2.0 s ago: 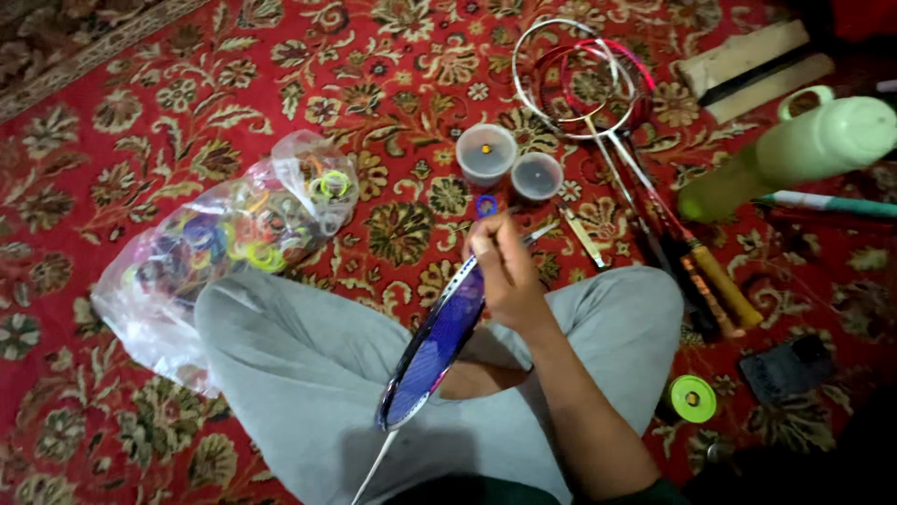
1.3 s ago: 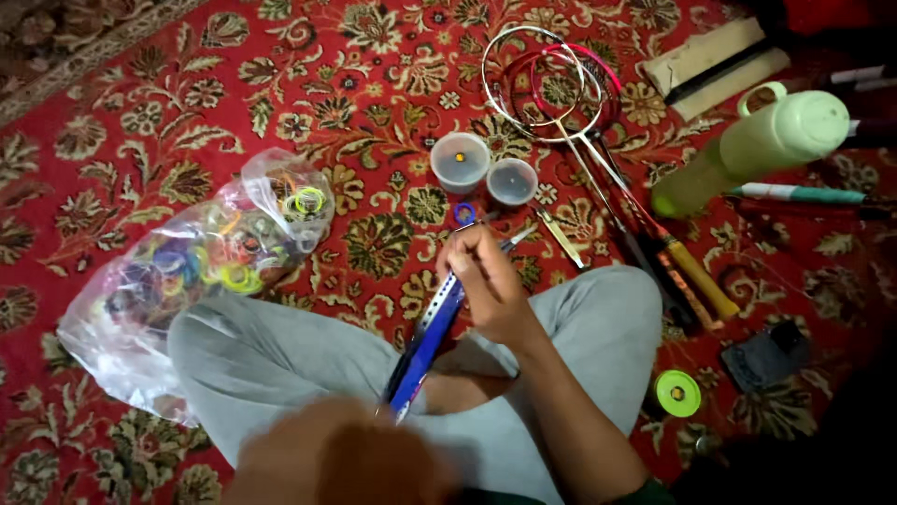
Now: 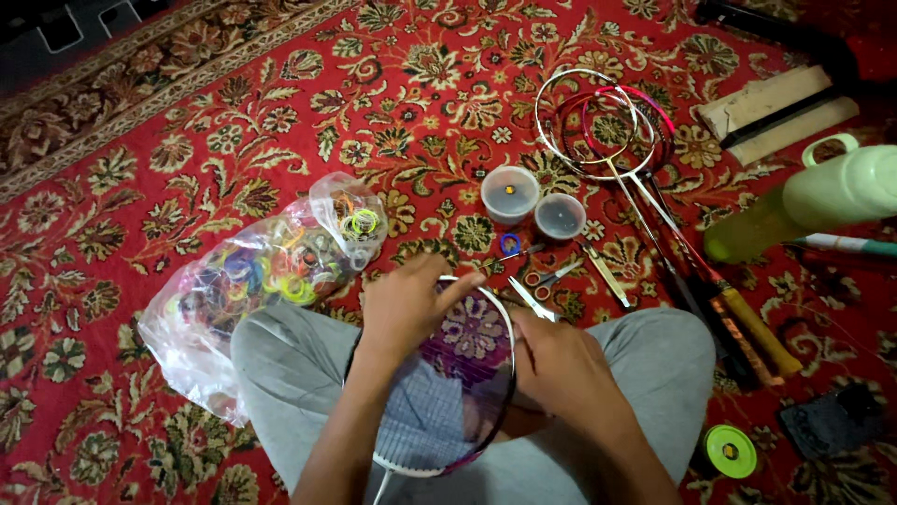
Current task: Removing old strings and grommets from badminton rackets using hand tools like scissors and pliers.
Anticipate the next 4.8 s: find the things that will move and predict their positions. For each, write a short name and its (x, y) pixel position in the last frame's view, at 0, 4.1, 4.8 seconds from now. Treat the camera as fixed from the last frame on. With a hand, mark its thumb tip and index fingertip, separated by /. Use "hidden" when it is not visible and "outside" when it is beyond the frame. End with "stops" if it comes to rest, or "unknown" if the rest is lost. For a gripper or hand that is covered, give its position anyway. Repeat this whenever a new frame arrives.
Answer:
white badminton racket with purple strings: (435, 386) (588, 163) (652, 112)
left hand: (478, 281)/(437, 282) (677, 262)/(692, 248) (651, 290)/(663, 276)
right hand: (517, 336)/(510, 323) (684, 373)/(672, 352) (710, 256)/(717, 237)

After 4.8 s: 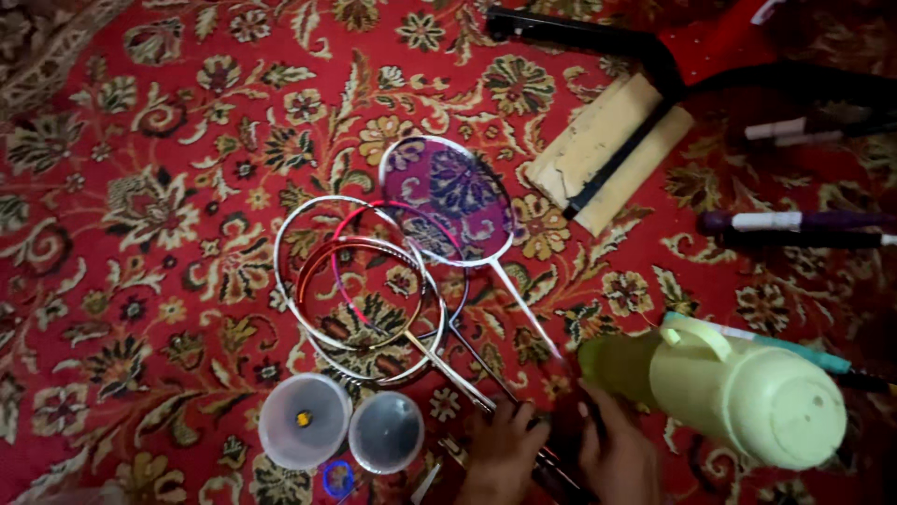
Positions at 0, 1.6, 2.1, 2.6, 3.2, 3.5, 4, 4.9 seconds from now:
white badminton racket with purple strings: (460, 215) (455, 242) stops
unstrung white, black and gold racket: (421, 348) (344, 467) outside outside outside outside outside outside
left hand: (532, 466)/(542, 434) outside outside outside outside outside outside outside
right hand: (585, 416)/(585, 383) outside unknown

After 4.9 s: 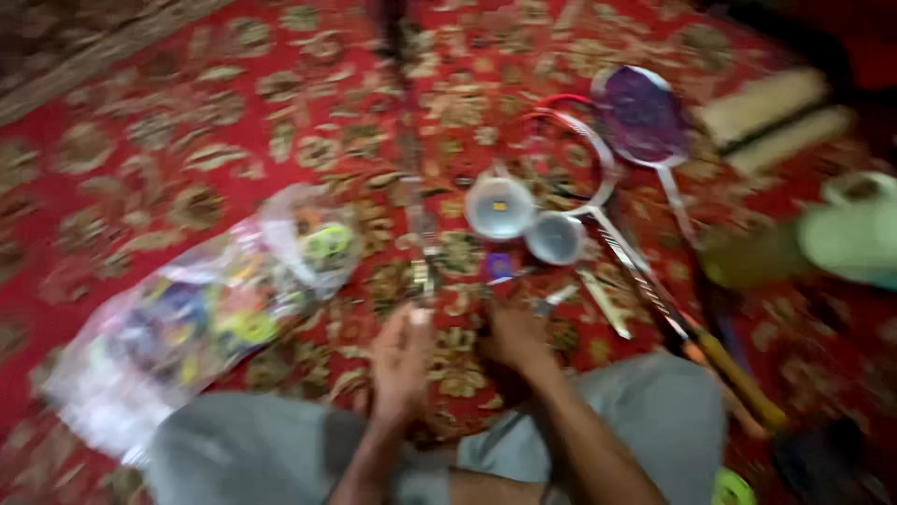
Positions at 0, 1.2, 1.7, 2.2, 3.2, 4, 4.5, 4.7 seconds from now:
unstrung white, black and gold racket: (425, 260) (419, 240) (389, 259) (352, 269) (419, 229) (482, 246) (475, 232) (470, 227)
red-handled cutting pliers: hidden (333, 442) (333, 442) (353, 445) (553, 282) (584, 308) stops
left hand: (420, 315)/(433, 312) (426, 296)/(441, 311) (411, 302)/(420, 295) (403, 294)/(417, 263) (428, 263)/(452, 260) (486, 286)/(473, 252) (481, 279)/(469, 241) (481, 276)/(465, 237)
right hand: (485, 346)/(493, 309) (470, 349)/(470, 338) (469, 376)/(464, 361) (244, 485)/(272, 447) (517, 295)/(508, 270) (534, 275)/(536, 256) (516, 278)/(518, 261) (516, 279)/(515, 262)

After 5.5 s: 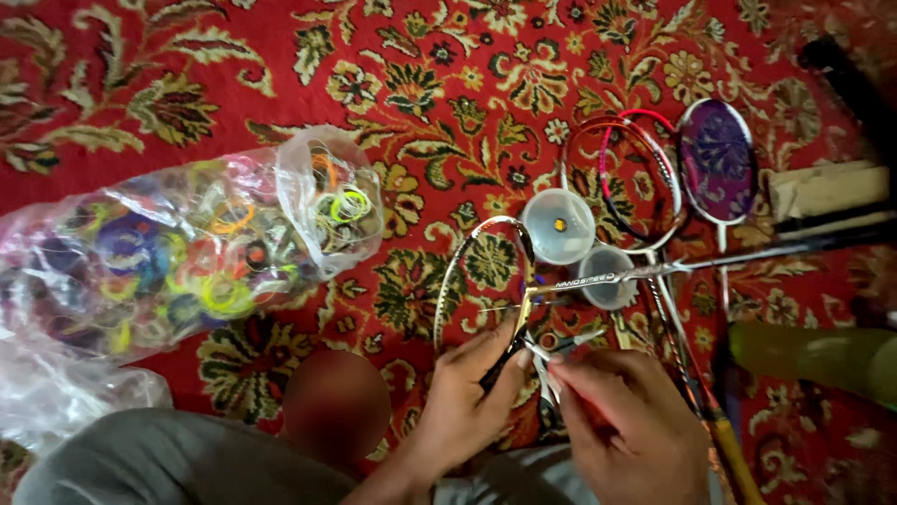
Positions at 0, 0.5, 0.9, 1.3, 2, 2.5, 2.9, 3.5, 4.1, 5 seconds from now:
unstrung white, black and gold racket: (533, 292) (541, 312) (544, 317) (549, 300) (540, 292) (539, 292) (541, 298) (547, 301) (521, 274) (529, 290)
red-handled cutting pliers: (575, 382) (581, 404) (586, 400) (583, 386) (594, 405) (590, 401) (569, 398) (567, 385) (575, 396) (560, 400)
left hand: (523, 356)/(521, 302) (535, 374)/(540, 333) (537, 377)/(542, 336) (539, 370)/(541, 323) (532, 359)/(533, 322) (525, 358)/(530, 324) (530, 366)/(533, 328) (531, 370)/(535, 327) (512, 348)/(503, 361) (525, 381)/(545, 362)
right hand: (564, 384)/(555, 359) (566, 391)/(555, 373) (555, 400)/(564, 376) (570, 384)/(561, 367) (574, 404)/(580, 368) (561, 397)/(569, 367) (549, 398)/(560, 371) (551, 388)/(578, 408) (548, 402)/(559, 368) (534, 399)/(554, 387)

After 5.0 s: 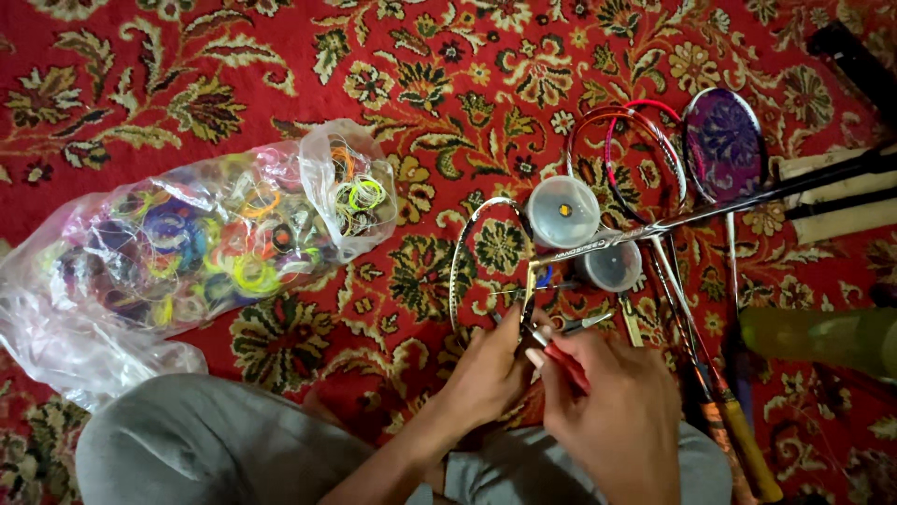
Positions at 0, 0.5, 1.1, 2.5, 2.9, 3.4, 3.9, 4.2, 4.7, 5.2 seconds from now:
unstrung white, black and gold racket: (534, 262) (549, 254) (534, 240) (529, 250) (543, 244) (526, 234) (526, 231) (525, 229) (523, 224) (521, 216)
red-handled cutting pliers: (563, 361) (567, 345) (586, 343) (553, 347) (559, 342) (564, 350) (541, 343) (535, 342) (547, 340) (561, 348)
left hand: (531, 347)/(549, 328) (539, 328)/(556, 318) (534, 311)/(540, 317) (528, 332)/(539, 326) (533, 323)/(530, 329) (532, 309)/(526, 320) (529, 314)/(538, 314) (534, 322)/(539, 308) (524, 314)/(544, 309) (528, 305)/(534, 314)
right hand: (539, 360)/(557, 349) (557, 342)/(574, 366) (576, 351)/(578, 326) (537, 354)/(562, 352) (555, 344)/(577, 374) (545, 354)/(554, 328) (533, 352)/(539, 332) (529, 350)/(533, 328) (534, 357)/(538, 326) (541, 355)/(552, 329)

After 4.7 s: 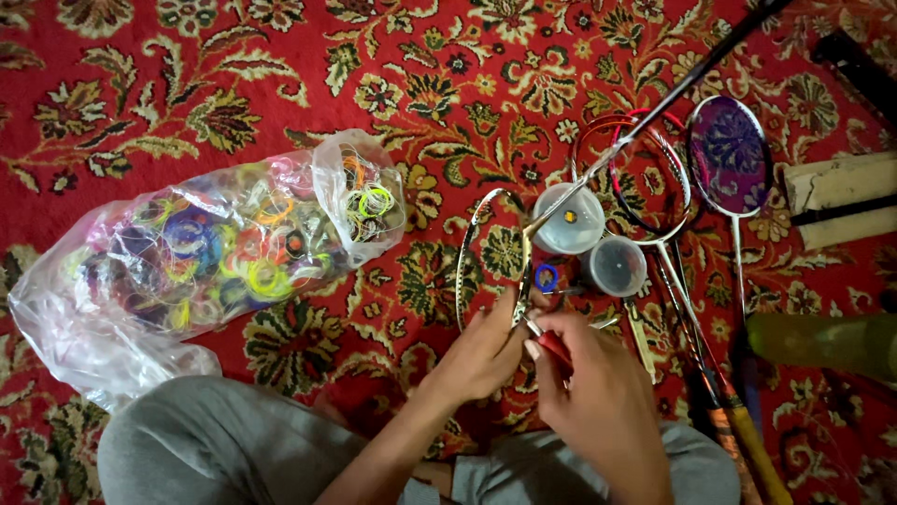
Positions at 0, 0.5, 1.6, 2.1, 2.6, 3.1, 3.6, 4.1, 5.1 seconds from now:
unstrung white, black and gold racket: (528, 231) (526, 224) (535, 235) (522, 215) (519, 217) (526, 224) (534, 222) (521, 209) (523, 203)
red-handled cutting pliers: (552, 345) (566, 353) (547, 357) (572, 354) (558, 352) (556, 357) (552, 347) (572, 341) (525, 338)
left hand: (530, 319)/(549, 314) (533, 310)/(540, 319) (538, 330)/(549, 327) (531, 310)/(542, 315) (521, 310)/(537, 315) (540, 324)/(546, 320) (531, 322)/(532, 326) (533, 308)/(533, 320) (521, 325)/(536, 307)
right hand: (540, 361)/(544, 330) (546, 359)/(558, 334) (547, 361)/(536, 337) (554, 361)/(572, 335) (542, 360)/(549, 336) (534, 362)/(550, 344) (547, 349)/(567, 376) (565, 357)/(571, 345) (519, 350)/(526, 321)

